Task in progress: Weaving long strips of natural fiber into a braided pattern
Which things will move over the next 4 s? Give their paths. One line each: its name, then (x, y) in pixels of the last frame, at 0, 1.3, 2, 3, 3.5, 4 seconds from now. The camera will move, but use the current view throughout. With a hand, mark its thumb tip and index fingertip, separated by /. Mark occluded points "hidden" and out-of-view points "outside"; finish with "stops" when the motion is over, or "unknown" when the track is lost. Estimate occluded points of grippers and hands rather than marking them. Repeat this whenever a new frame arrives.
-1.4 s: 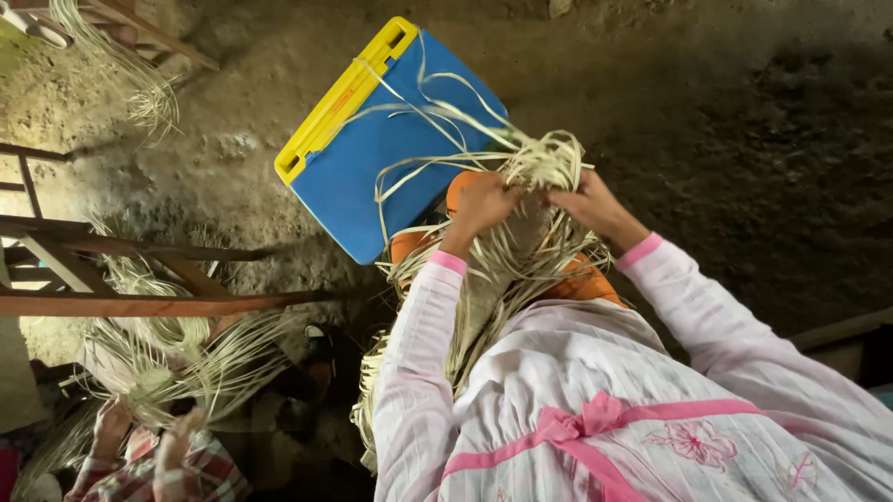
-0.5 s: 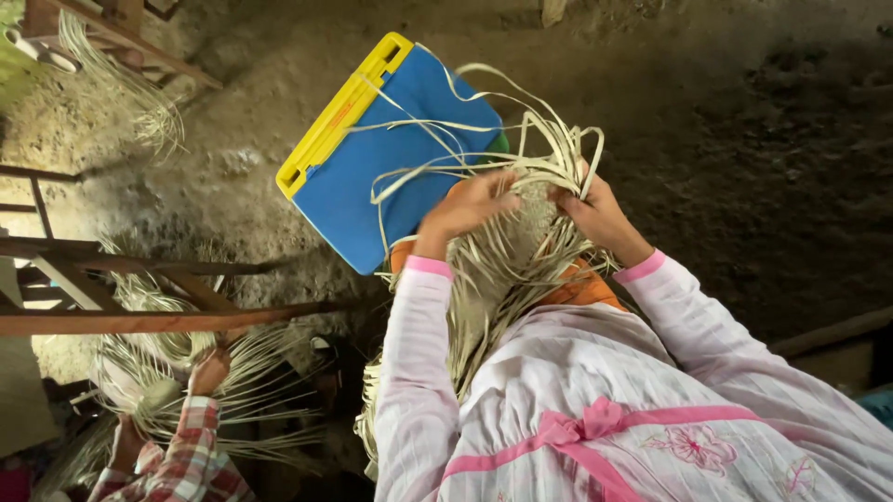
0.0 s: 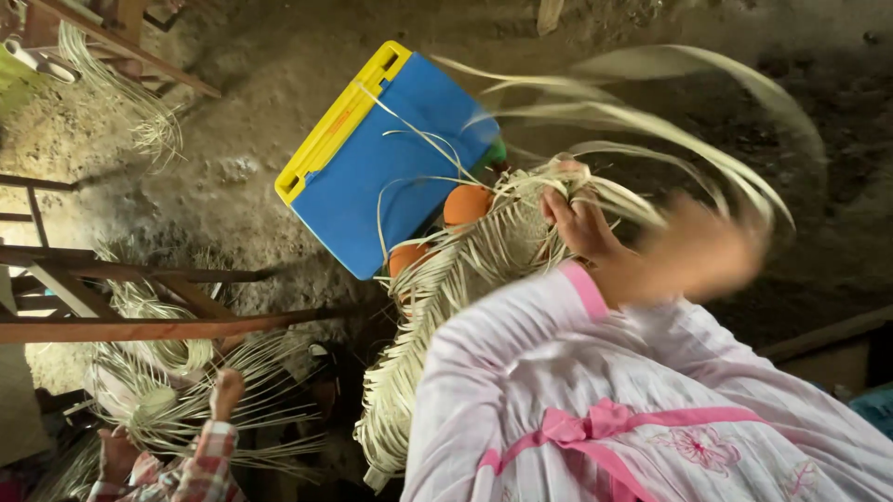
rolled woven fiber mat with loose strips: (460, 290) (485, 276) (474, 274) (479, 274) (482, 295) (485, 296)
left hand: (716, 255)/(733, 238) (570, 189)/(575, 177) (525, 129)/(498, 80) (432, 69)/(451, 79) (618, 241)/(618, 172) (597, 257)/(617, 204)
right hand: (550, 188)/(554, 175) (585, 201)/(599, 161) (587, 205)/(601, 207) (590, 213)/(597, 211) (584, 197)/(579, 206) (576, 193)/(578, 207)

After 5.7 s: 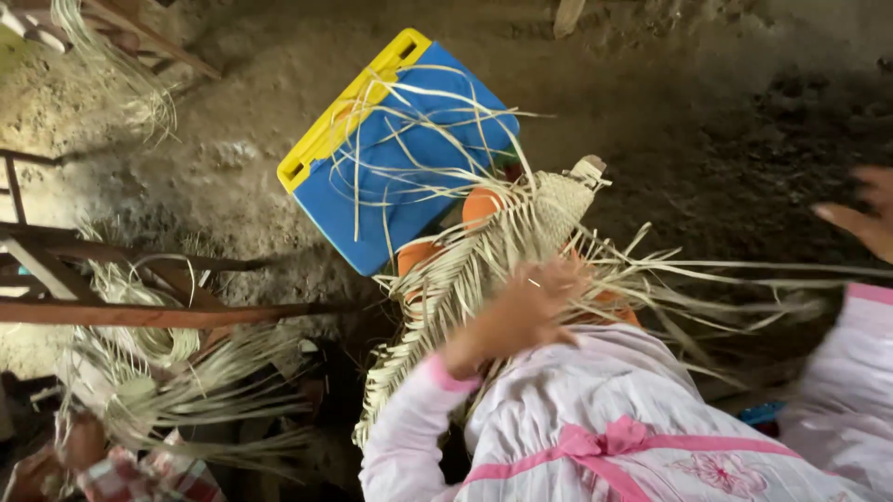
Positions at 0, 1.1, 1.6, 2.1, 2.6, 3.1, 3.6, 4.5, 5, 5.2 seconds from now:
rolled woven fiber mat with loose strips: (467, 286) (467, 309) (462, 317) (473, 310) (476, 316) (492, 307) (490, 310) (498, 298) stops
left hand: (570, 331)/(586, 271) (375, 454)/(374, 458) (365, 448)/(363, 446) (373, 441)/(371, 427) (352, 365)/(358, 352) (439, 298)/(441, 293) (467, 290)/(454, 282) (505, 219)/(509, 217) (550, 203)/(548, 204) (548, 205)/(550, 211)
right hand: (792, 195)/(830, 156) (573, 157)/(575, 163) (585, 164)/(590, 170) (606, 161)/(602, 174) (611, 161)/(596, 171) (617, 161)/(593, 168) (616, 158)/(593, 165) (573, 217)/(576, 209) (576, 234)/(578, 225) (579, 224)/(580, 216)

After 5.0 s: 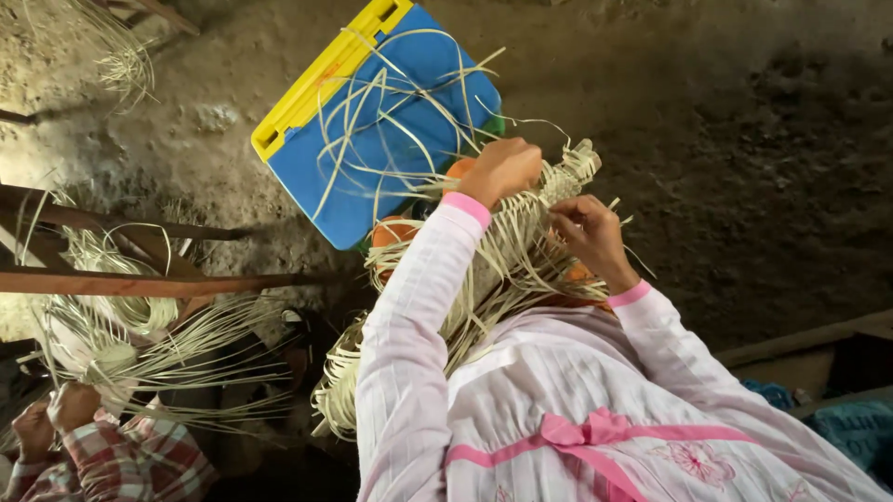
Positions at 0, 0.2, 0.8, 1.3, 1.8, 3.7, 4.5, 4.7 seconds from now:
rolled woven fiber mat with loose strips: (477, 279) (476, 281) (464, 279) (443, 291) (431, 290) (449, 291) (458, 286) (459, 288)
left hand: (528, 182)/(526, 183) (525, 184)/(526, 190) (388, 134)/(437, 112) (203, 403)/(189, 402) (211, 379)/(205, 384) (140, 271)/(163, 236) (494, 194)/(480, 204) (503, 204)/(497, 206)
right hand: (550, 215)/(553, 206) (553, 205)/(555, 197) (558, 190)/(551, 190) (479, 179)/(516, 199) outside (543, 194)/(537, 195) (539, 176)/(536, 171) (515, 179)/(513, 177)

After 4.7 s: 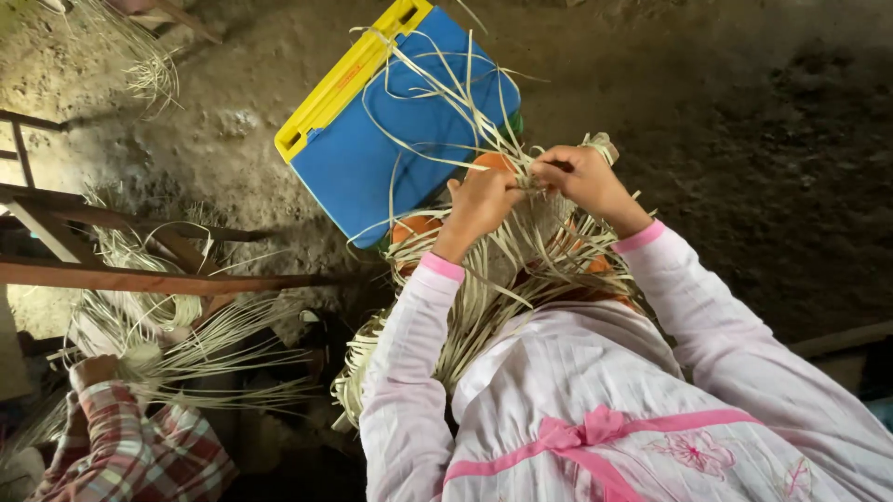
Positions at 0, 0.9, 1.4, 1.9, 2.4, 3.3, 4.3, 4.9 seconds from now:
left hand: (522, 196)/(517, 198) (505, 196)/(503, 204) (504, 194)/(510, 198) (513, 195)/(509, 201) (519, 196)/(517, 201) (516, 200)/(518, 205) (529, 194)/(524, 193) (531, 193)/(528, 197)
right hand: (535, 170)/(532, 168) (513, 183)/(519, 172) (517, 207)/(524, 214) (546, 198)/(553, 196) (525, 215)/(527, 211) (518, 184)/(531, 188) (528, 221)/(537, 215) (527, 209)/(528, 212)

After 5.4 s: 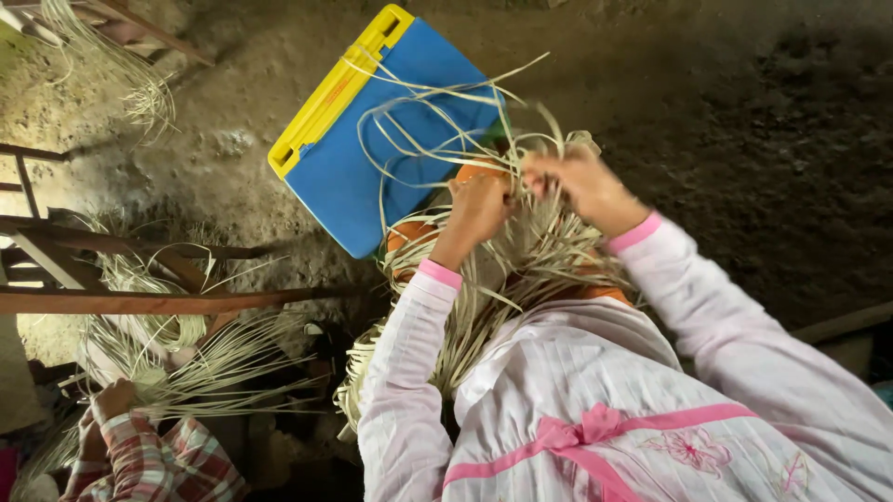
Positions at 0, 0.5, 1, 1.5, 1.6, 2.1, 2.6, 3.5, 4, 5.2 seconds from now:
left hand: (512, 202)/(506, 204) (505, 198)/(500, 208) (515, 189)/(508, 202) (516, 193)/(506, 204) (517, 193)/(508, 204) (511, 199)/(499, 206) (516, 196)/(502, 208) (524, 193)/(514, 201) (526, 196)/(516, 192) (530, 200)/(513, 206)
right hand: (527, 161)/(527, 178) (516, 174)/(517, 165) (523, 219)/(525, 215) (534, 218)/(545, 224) (525, 218)/(536, 229) (527, 151)/(529, 168) (519, 183)/(540, 189) (532, 208)/(535, 200) (526, 214)/(542, 217) (539, 160)/(550, 165)

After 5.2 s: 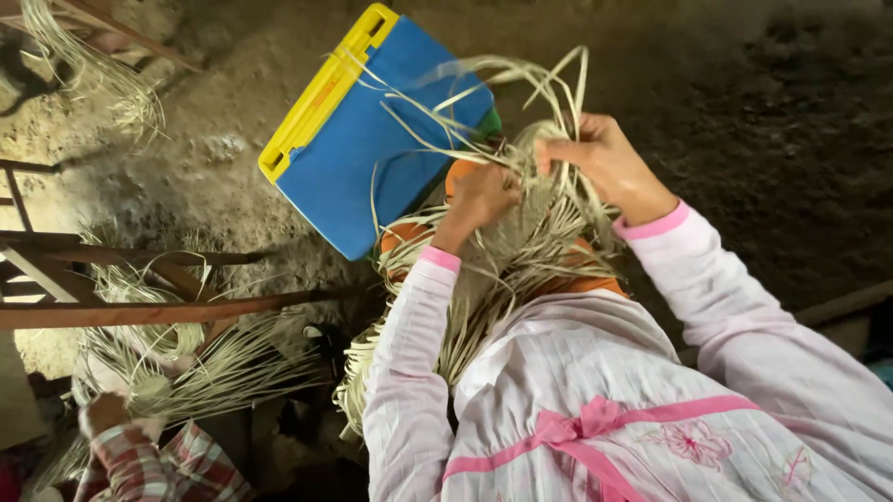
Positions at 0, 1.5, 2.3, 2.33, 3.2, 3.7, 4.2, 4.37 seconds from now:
right hand: (526, 156)/(537, 162) (534, 195)/(533, 182) (525, 216)/(531, 215) (522, 219)/(529, 215) (529, 199)/(529, 204) (542, 152)/(556, 157) (526, 167)/(536, 169) (535, 170)/(538, 162)

